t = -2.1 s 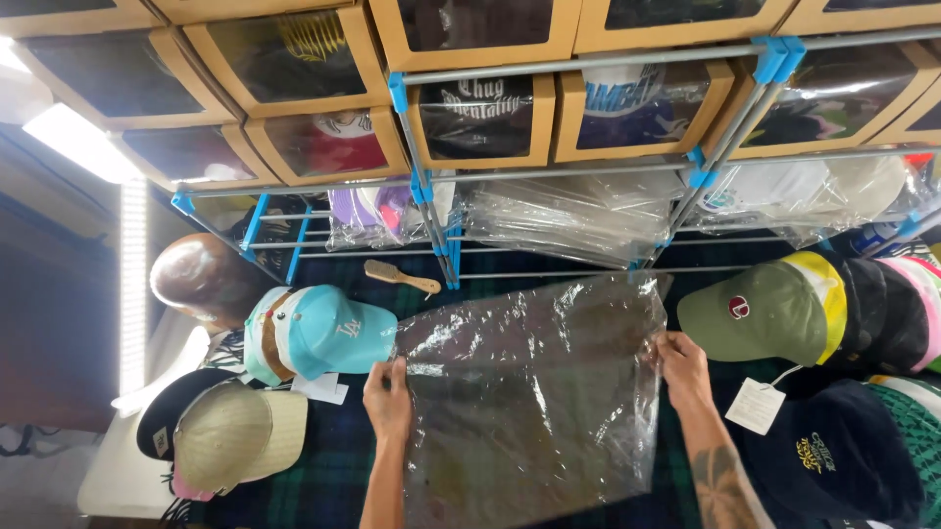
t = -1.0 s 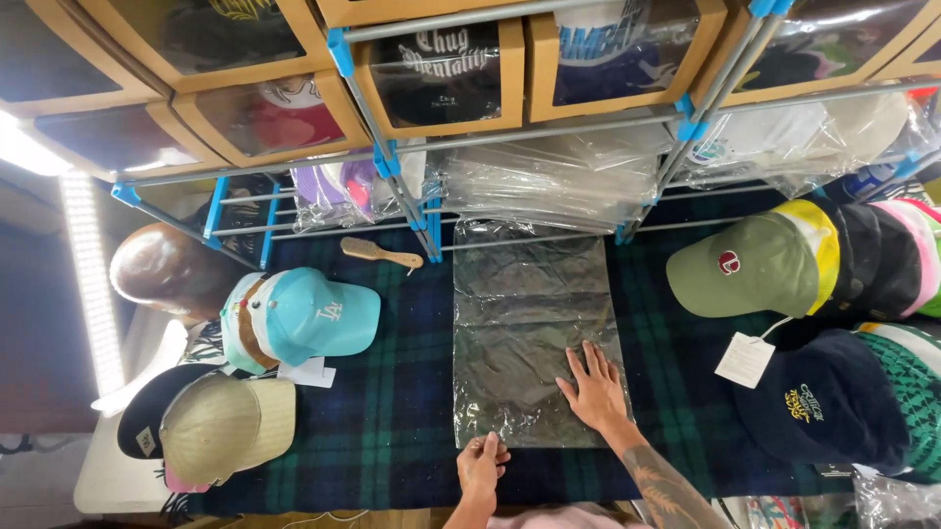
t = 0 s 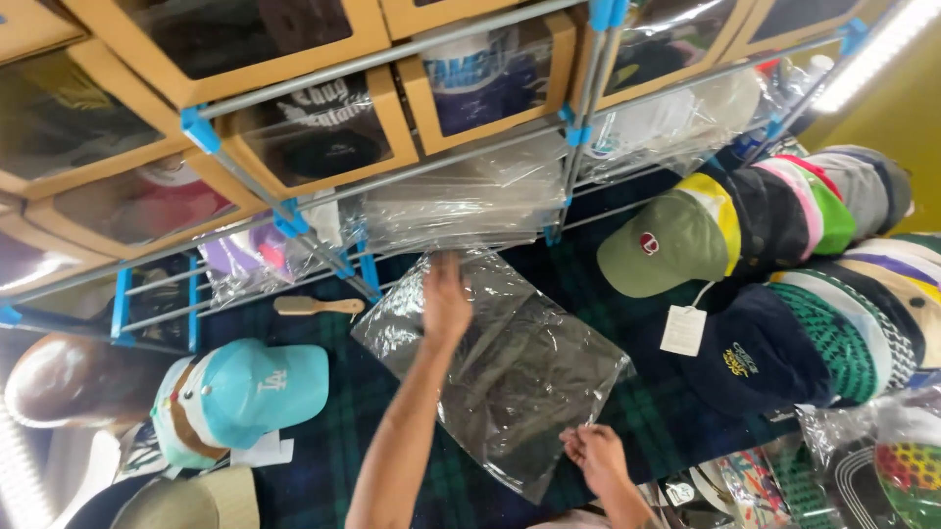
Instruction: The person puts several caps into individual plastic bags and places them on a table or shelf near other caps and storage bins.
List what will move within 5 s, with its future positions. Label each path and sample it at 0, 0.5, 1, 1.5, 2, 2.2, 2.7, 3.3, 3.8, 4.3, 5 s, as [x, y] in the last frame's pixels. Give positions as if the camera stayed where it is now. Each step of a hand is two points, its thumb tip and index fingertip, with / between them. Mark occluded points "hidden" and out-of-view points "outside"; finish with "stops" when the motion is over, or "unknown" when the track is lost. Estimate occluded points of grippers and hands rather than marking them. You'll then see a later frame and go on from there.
clear plastic bag: [497, 364] [494, 356] [493, 356] [501, 353] [493, 348] [475, 350] [475, 350] [475, 350] [475, 350] [486, 348] [489, 337]
turquoise LA cap: [262, 388] [262, 388] [262, 388] [262, 388] [262, 388] [262, 388] [262, 388] [283, 429] [470, 359] [642, 425] [559, 452]
left hand: [464, 277]/[452, 248] [526, 432]/[533, 429] [542, 439]/[539, 447] [523, 410]/[535, 405] [526, 414]/[520, 395] [417, 408]/[407, 401] [306, 395]/[319, 395] [300, 488]/[283, 477] [454, 417]/[443, 397] [508, 426]/[509, 429] [511, 398]/[511, 397]
right hand: [579, 427]/[582, 428] [546, 445]/[544, 454] [550, 446]/[539, 442] [552, 442]/[541, 454] [558, 438]/[546, 462] [548, 477]/[549, 494] [432, 446]/[435, 460] [330, 416]/[332, 407] [500, 380]/[505, 358] [681, 459]/[676, 428] [609, 455]/[609, 453]

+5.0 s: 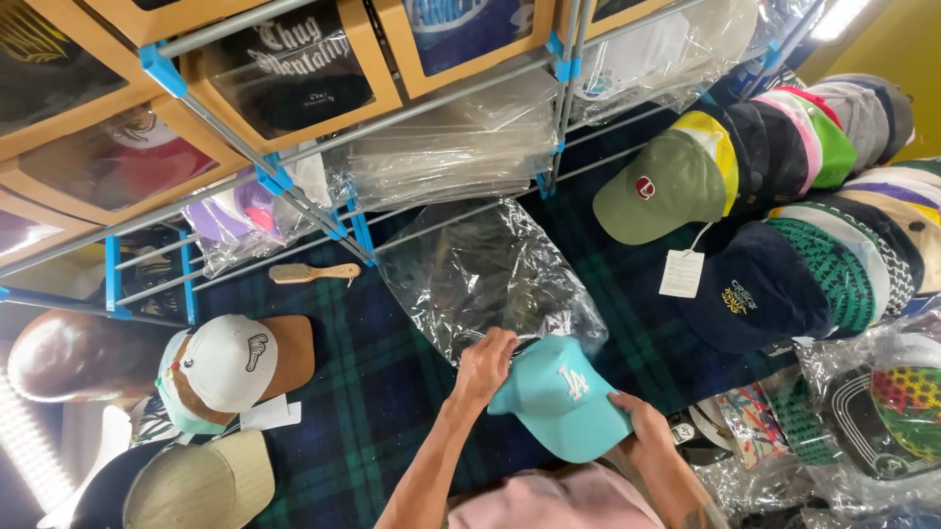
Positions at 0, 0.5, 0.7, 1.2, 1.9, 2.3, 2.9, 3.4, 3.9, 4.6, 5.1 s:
clear plastic bag: [488, 282] [464, 279] [462, 290] [477, 330] [494, 369] [499, 379] [495, 382] [505, 336] [504, 378] [504, 358] [508, 364]
turquoise LA cap: [563, 394] [559, 350] [541, 361] [483, 346] [453, 329] [451, 329] [458, 323] [461, 284] [501, 380] [504, 359] [507, 364]
left hand: [514, 343]/[513, 342] [483, 334]/[488, 333] [509, 342]/[513, 338] [574, 418]/[576, 411] [432, 408]/[427, 413] [438, 384]/[440, 391] [426, 383]/[393, 352] [409, 314]/[400, 306] [452, 455]/[457, 453] [498, 379]/[468, 345] [496, 381]/[470, 349]
right hand: [612, 394]/[612, 393] [609, 374]/[599, 376] [583, 374]/[588, 370] [531, 348]/[541, 336] [525, 468]/[529, 427] [515, 313]/[540, 294] [537, 321]/[546, 293] [536, 240]/[531, 231] [608, 409]/[601, 412] [524, 374]/[546, 329] [527, 376]/[551, 332]

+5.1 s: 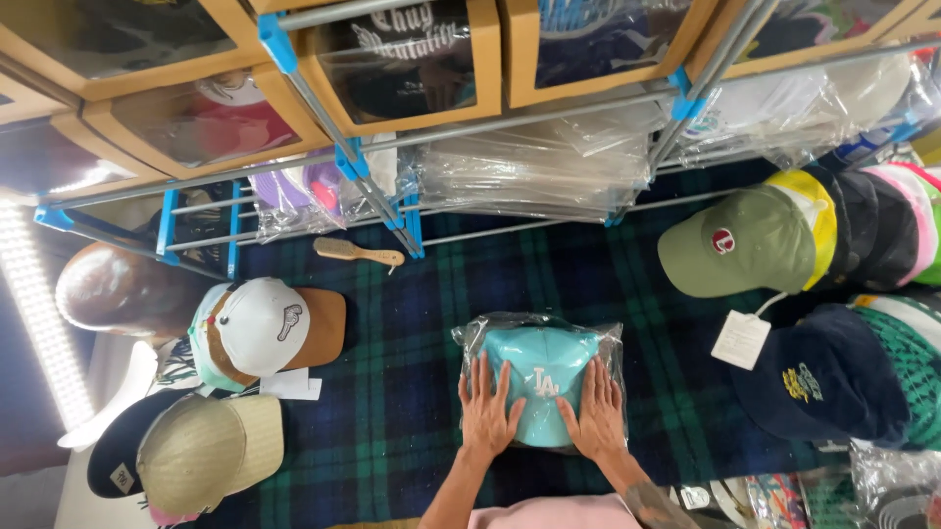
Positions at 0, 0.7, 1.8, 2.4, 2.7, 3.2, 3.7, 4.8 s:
clear plastic bag: [541, 382] [479, 392] [253, 218] [272, 210] [269, 201] stops
turquoise LA cap: [541, 382] [487, 394] [243, 204] [262, 197] stops
clear plastic bag: hidden hidden hidden hidden hidden hidden [590, 194] [517, 329]
left hand: [525, 397]/[507, 359] [456, 429]/[444, 421] [102, 117]/[120, 120] [170, 167]/[166, 153] [270, 206]/[255, 187] [582, 146]/[590, 107] [595, 221]/[592, 222] [435, 326]/[444, 315]
right hand: [558, 398]/[591, 359] [506, 353]/[505, 347] [297, 162]/[299, 156] [296, 176]/[304, 176] [410, 289]/[413, 268] [554, 346]/[555, 336] [600, 323]/[623, 289] [588, 312]/[576, 309]

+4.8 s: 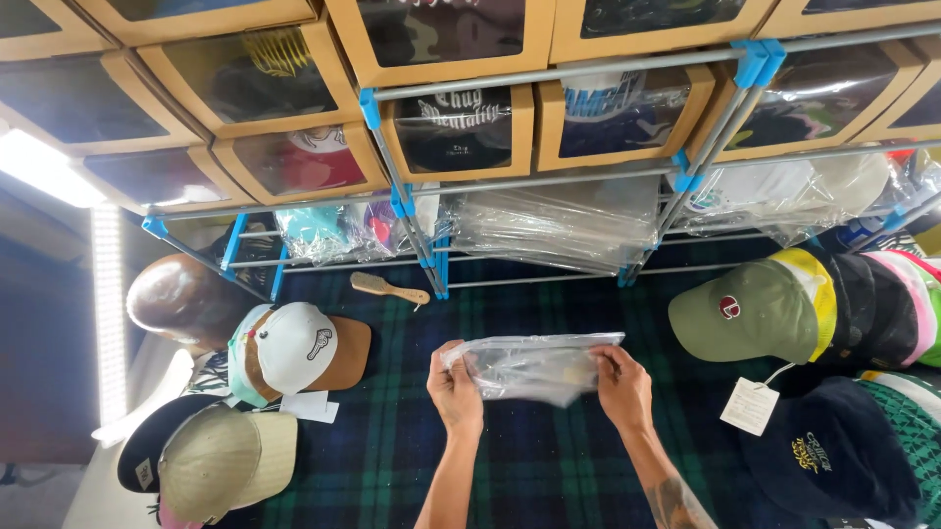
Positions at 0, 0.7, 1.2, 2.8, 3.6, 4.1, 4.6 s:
clear plastic bag: [532, 367] [513, 346] [530, 304] [573, 426] [560, 422] [557, 411] [541, 370]
left hand: [456, 355]/[465, 345] [460, 330]/[471, 321] [508, 303]/[505, 290] [555, 478]/[550, 480] [557, 423]/[548, 401] [569, 392]/[560, 390] [555, 381]/[569, 389]
right hand: [602, 359]/[591, 356] [557, 348]/[549, 342] [577, 312]/[579, 298] [591, 189]/[641, 165] [614, 426]/[633, 415] [605, 410]/[620, 405] [565, 413]/[573, 399]

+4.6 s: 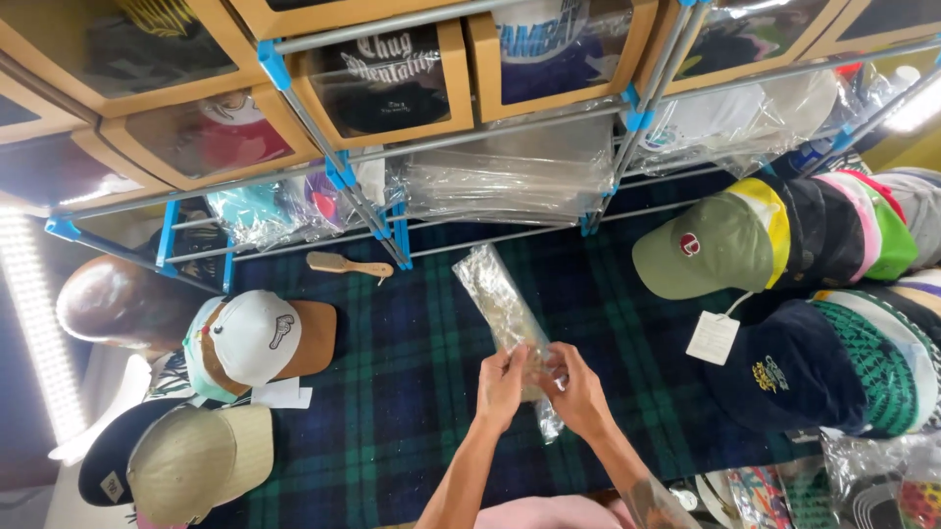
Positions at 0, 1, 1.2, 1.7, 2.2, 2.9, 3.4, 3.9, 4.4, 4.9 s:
clear plastic bag: [510, 335] [498, 335] [508, 348] [486, 339] [504, 402] [530, 331] [524, 331] [538, 336] [545, 324] [536, 301]
left hand: [524, 345]/[539, 350] [511, 371]/[502, 356] [467, 349]/[474, 342] [494, 351]/[498, 356] [339, 326]/[344, 331] [576, 425]/[571, 418] [572, 437]/[562, 408] [542, 399]/[540, 407] [547, 421]/[550, 416] [339, 367]/[336, 367]
right hand: [538, 375]/[544, 360] [516, 339]/[507, 334] [520, 349]/[512, 342] [508, 352]/[501, 345] [631, 275]/[622, 275] [654, 397]/[650, 394] [644, 399]/[632, 398] [647, 419]/[646, 418] [570, 401]/[582, 368] [358, 313]/[371, 302]

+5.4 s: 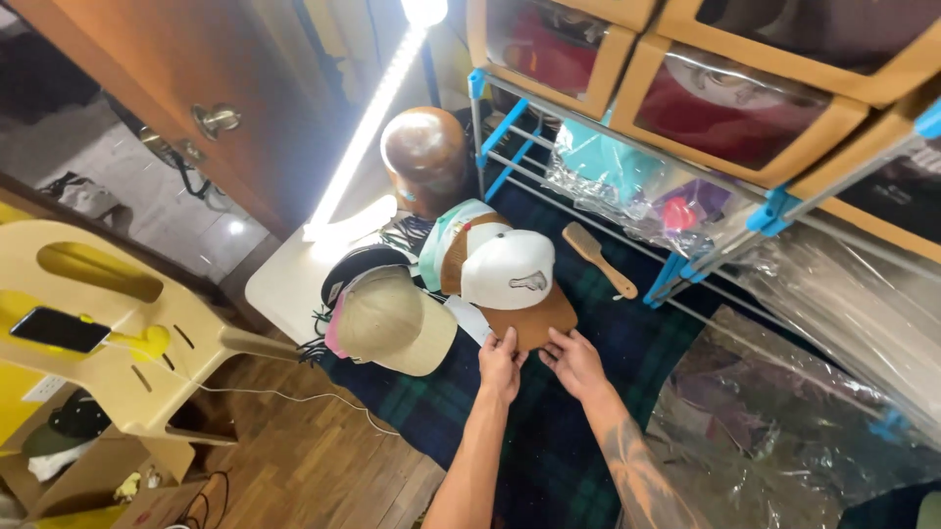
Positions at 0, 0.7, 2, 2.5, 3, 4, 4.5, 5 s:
clear plastic bag: [765, 441] [697, 446] [744, 436] [713, 409] [686, 461] [784, 526] [724, 496] [707, 516]
white cap with brown brim: [518, 284] outside outside outside outside [770, 509] [745, 445] [719, 428]
left hand: [516, 329]/[514, 329] outside outside outside outside outside outside [614, 512]/[616, 509]
right hand: [547, 329]/[551, 326] outside outside outside outside outside [719, 515]/[746, 502] [693, 521]/[675, 517]

